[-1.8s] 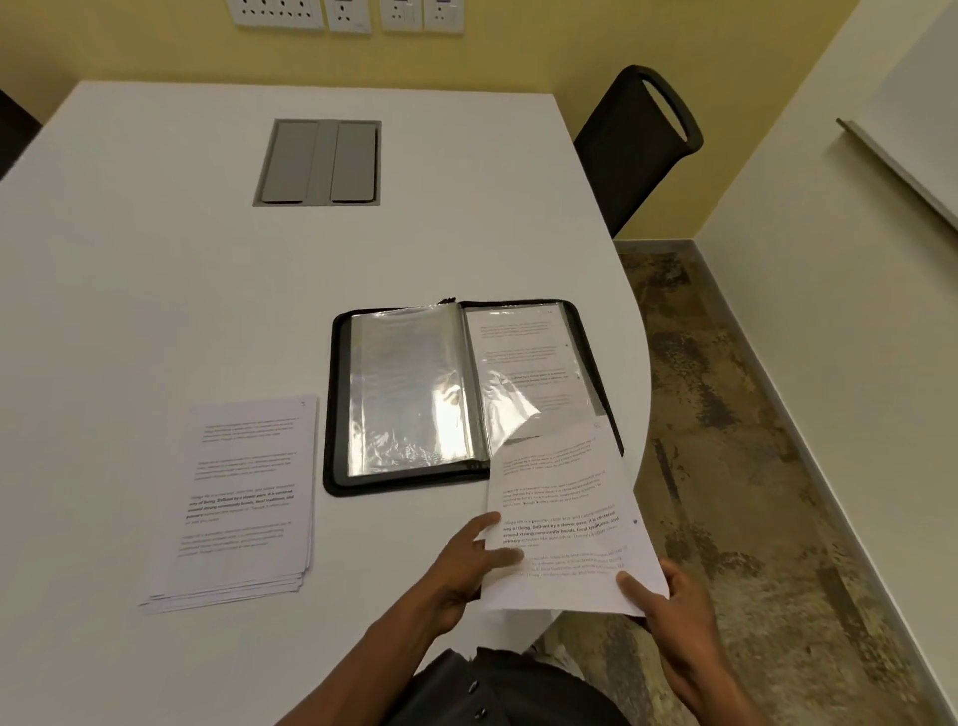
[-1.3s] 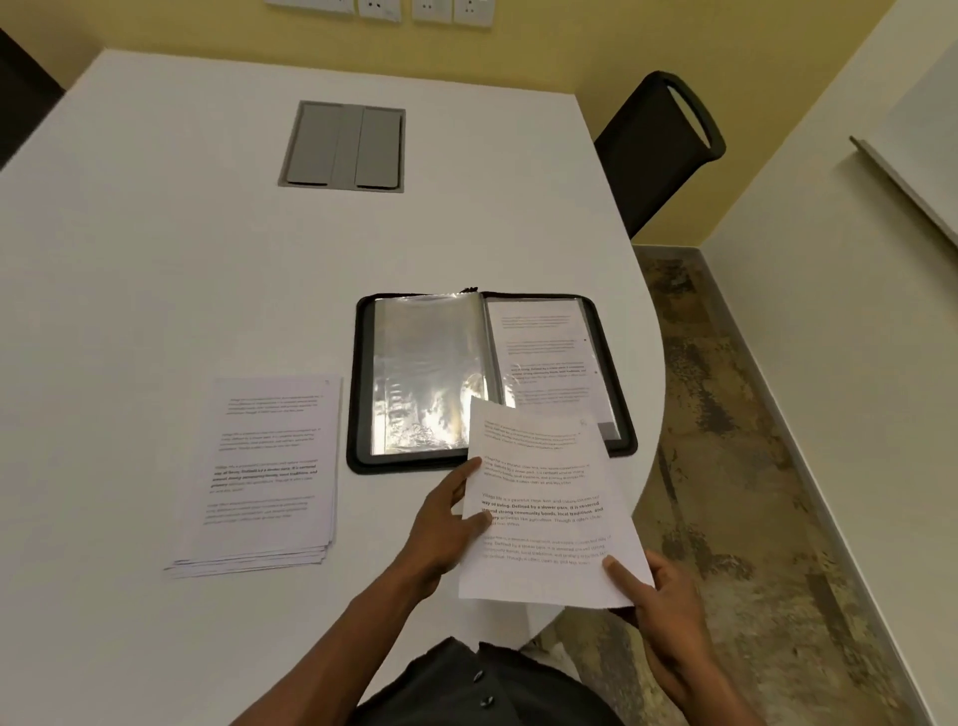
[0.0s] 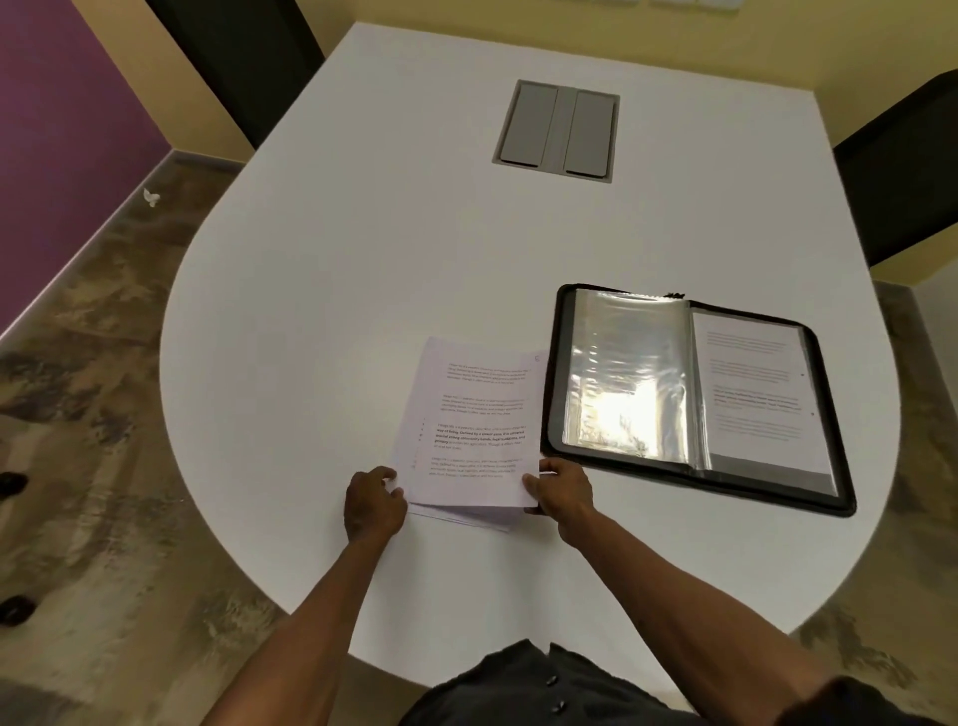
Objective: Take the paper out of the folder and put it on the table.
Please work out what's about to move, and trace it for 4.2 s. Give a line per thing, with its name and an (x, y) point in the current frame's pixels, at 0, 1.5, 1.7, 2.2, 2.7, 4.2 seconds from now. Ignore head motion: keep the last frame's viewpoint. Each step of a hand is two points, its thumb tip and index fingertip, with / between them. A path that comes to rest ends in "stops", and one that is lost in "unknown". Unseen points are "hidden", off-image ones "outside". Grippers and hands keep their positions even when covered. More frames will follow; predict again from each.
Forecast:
left hand: (398, 492)/(394, 479) (391, 480)/(384, 473) (406, 476)/(401, 465) (574, 450)/(573, 432) (671, 463)/(659, 428) (624, 431)/(592, 422)
right hand: (525, 481)/(530, 472) (520, 507)/(534, 478) (571, 509)/(584, 489) (725, 486)/(742, 473) (768, 469)/(798, 456) (819, 472)/(838, 454)

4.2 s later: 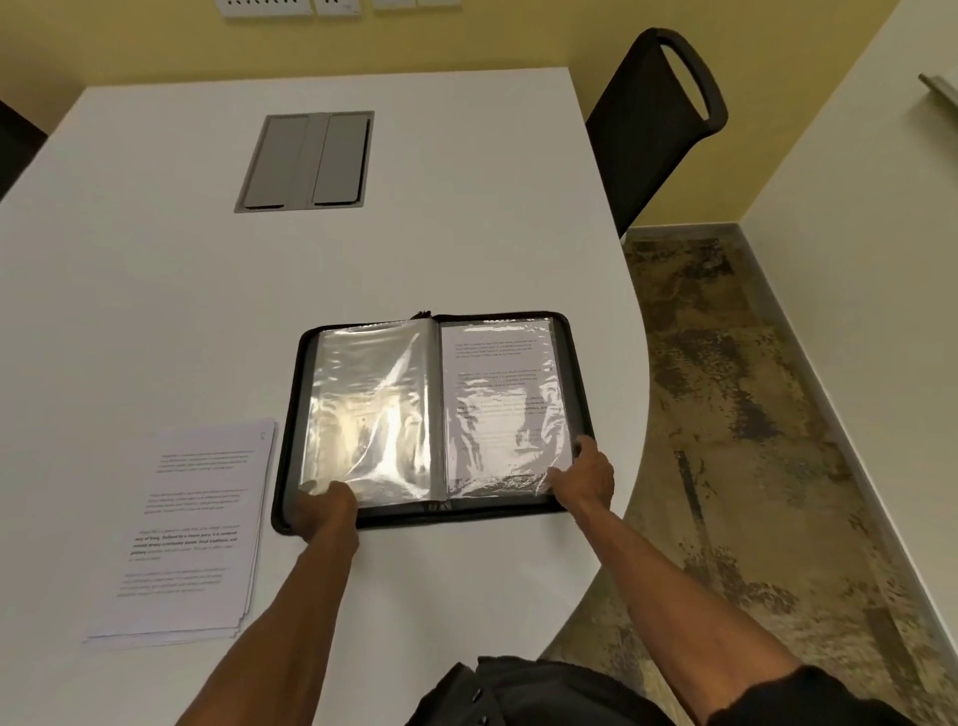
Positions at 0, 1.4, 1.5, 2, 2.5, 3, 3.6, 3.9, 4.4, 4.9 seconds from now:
printed sheet with punched holes: (503, 409) (495, 395) (496, 399) (508, 468) (505, 544) (437, 662) (230, 594) (184, 526) (202, 524) (211, 517)
left hand: (342, 488)/(315, 485) (510, 460)/(510, 461) (510, 468)/(506, 473) (538, 558)/(524, 534) (432, 593)/(426, 566) (300, 681)/(300, 606) (43, 637)/(50, 598) (27, 595)/(16, 559) (79, 573)/(76, 544) (103, 559)/(91, 541)
right hand: (554, 471)/(576, 445) (515, 417)/(527, 445) (520, 422)/(537, 440) (544, 490)/(551, 469) (524, 594)/(541, 563) (460, 637)/(471, 607) (222, 562)/(211, 525) (184, 521)/(205, 483) (174, 539)/(207, 513) (172, 543)/(220, 507)

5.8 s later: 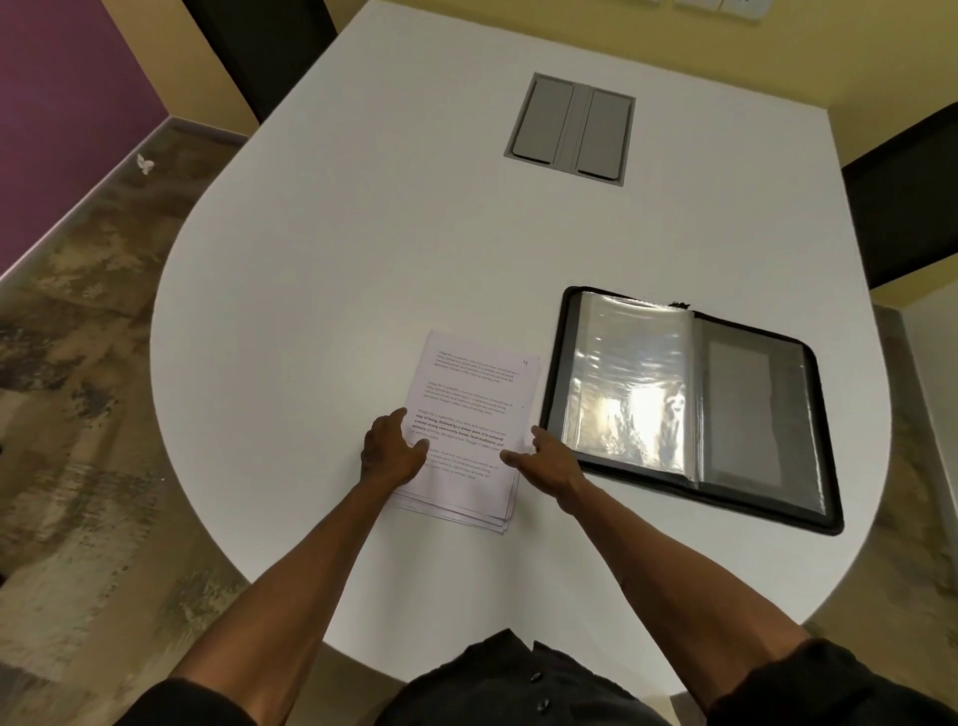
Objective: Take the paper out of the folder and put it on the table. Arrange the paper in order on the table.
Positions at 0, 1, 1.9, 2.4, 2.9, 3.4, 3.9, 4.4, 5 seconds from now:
black zip folder with plastic sleeves: (693, 404) (692, 405) (717, 417) (725, 421) stops
left hand: (427, 441)/(399, 411) (593, 485)/(594, 435) (626, 496)/(633, 452) (505, 477)/(473, 436) (446, 474)/(403, 432) (434, 479)/(409, 428) (419, 487)/(402, 437) (372, 453)/(381, 416) (445, 363)/(436, 329)
right hand: (504, 455)/(523, 432) (685, 501)/(703, 467) (716, 531)/(746, 489) (597, 533)/(618, 481) (488, 509)/(520, 479) (482, 498)/(527, 482) (482, 479)/(516, 477) (468, 464)/(510, 463) (413, 405)/(446, 397)

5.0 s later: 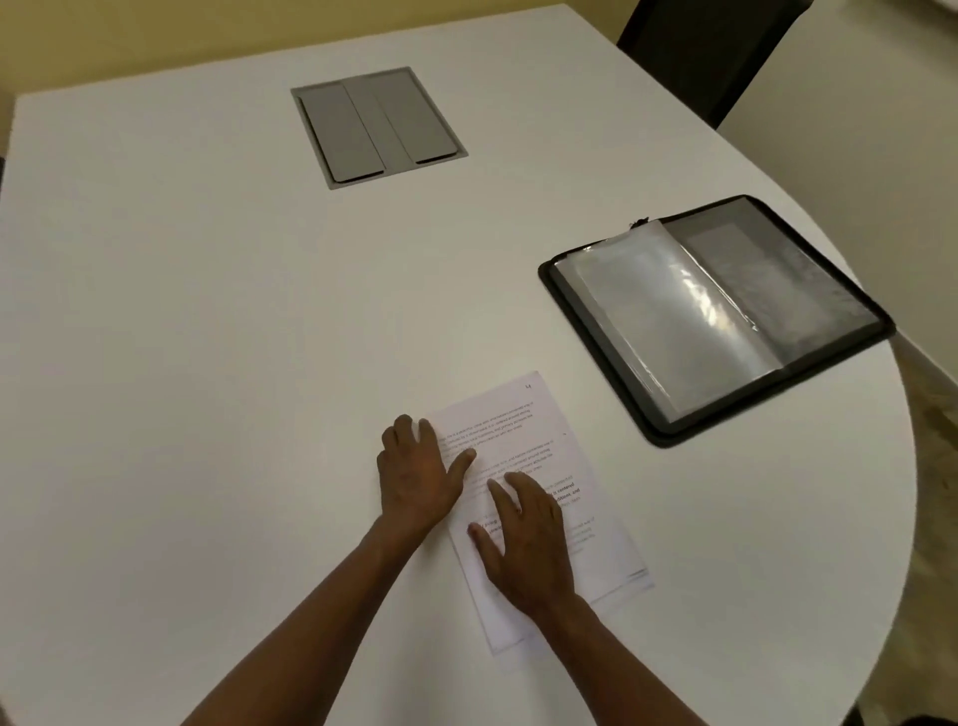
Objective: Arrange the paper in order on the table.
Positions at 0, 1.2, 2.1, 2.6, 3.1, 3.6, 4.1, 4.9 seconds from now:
printed sheet numbered 3: hidden (484, 439) (497, 423) (513, 433) (525, 439) (525, 474) (541, 467) (530, 484)
printed sheet with punched holes: (530, 506) (533, 500) (535, 503) (533, 513) (534, 529) (531, 563) (550, 574) (517, 582)
left hand: (470, 451)/(424, 419) (446, 434)/(410, 403) (480, 462)/(449, 401) (493, 476)/(450, 410) (516, 503)/(497, 439) (429, 439)/(427, 429) (527, 554)/(537, 540) (481, 482)/(467, 415)
right hand: (474, 524)/(497, 483) (546, 471)/(544, 462) (541, 470)/(545, 457) (548, 467)/(562, 453) (544, 456)/(533, 475) (538, 493)/(564, 470) (546, 475)/(548, 468) (548, 481)/(544, 460)

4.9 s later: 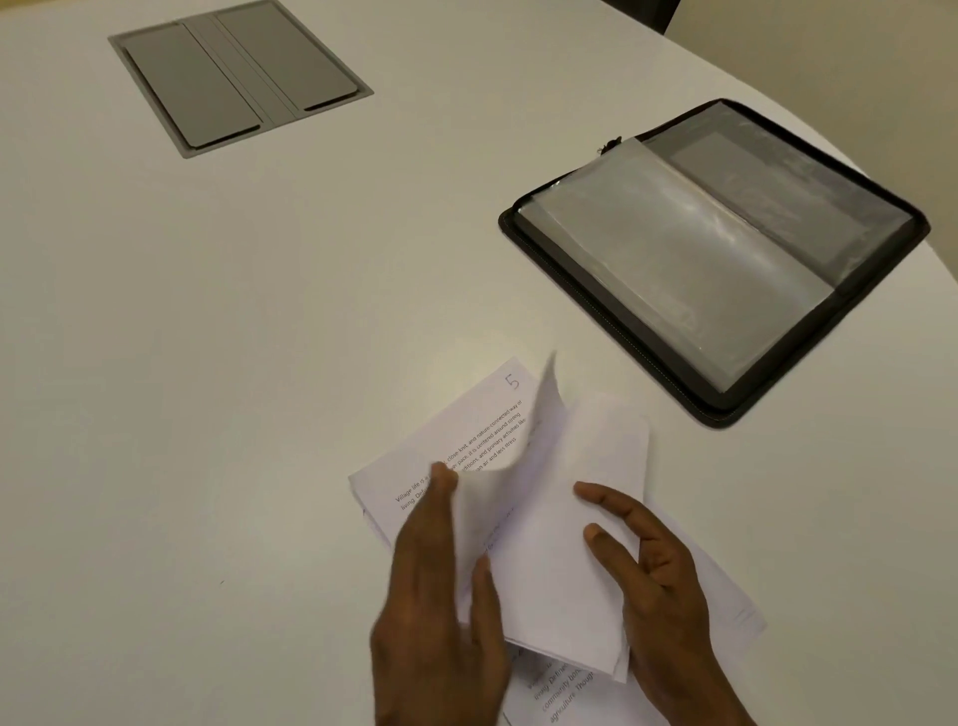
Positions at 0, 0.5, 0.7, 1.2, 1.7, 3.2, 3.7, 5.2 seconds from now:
printed sheet with punched holes: (569, 681) (574, 691) (571, 693) (573, 695) (582, 699) (506, 660) (414, 562) hidden
printed sheet numbered 1: hidden hidden hidden (454, 468) (454, 468) (324, 473) (254, 488) outside
left hand: (495, 567)/(450, 464) (492, 581)/(428, 490) (433, 528)/(371, 459) (498, 563)/(386, 480) (509, 584)/(481, 518) (74, 416)/(73, 417) outside outside
right hand: (589, 523)/(576, 493) (587, 522)/(644, 460) (584, 532)/(641, 456) (585, 533)/(588, 488) (596, 530)/(598, 494) (496, 474)/(510, 453) (405, 414)/(434, 380) outside

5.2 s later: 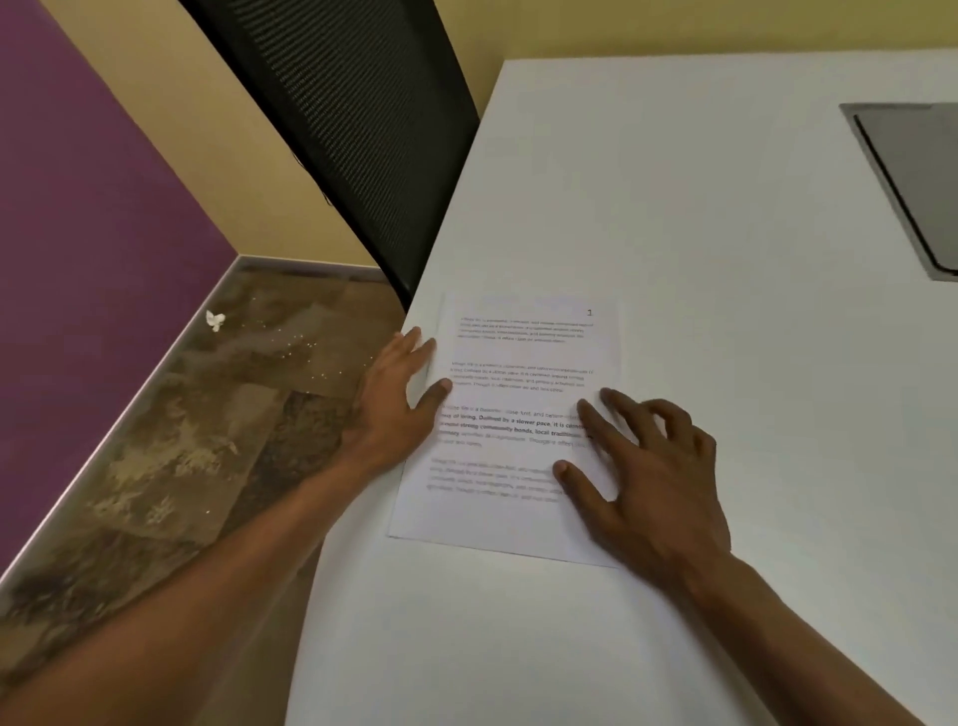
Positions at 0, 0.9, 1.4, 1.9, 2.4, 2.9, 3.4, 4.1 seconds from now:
printed sheet numbered 1: (512, 424) (469, 425) (467, 422) (470, 416) (469, 409) (460, 390) (460, 390) hidden
left hand: (446, 382)/(427, 345) (392, 386)/(391, 353) (384, 384)/(391, 355) (385, 379)/(390, 349) (497, 494)/(493, 421) outside/(693, 628) outside unknown
right hand: (571, 465)/(587, 414) (568, 486)/(557, 427) (567, 485)/(556, 427) (568, 482)/(558, 419) (591, 502)/(601, 431) outside/(857, 661) unknown

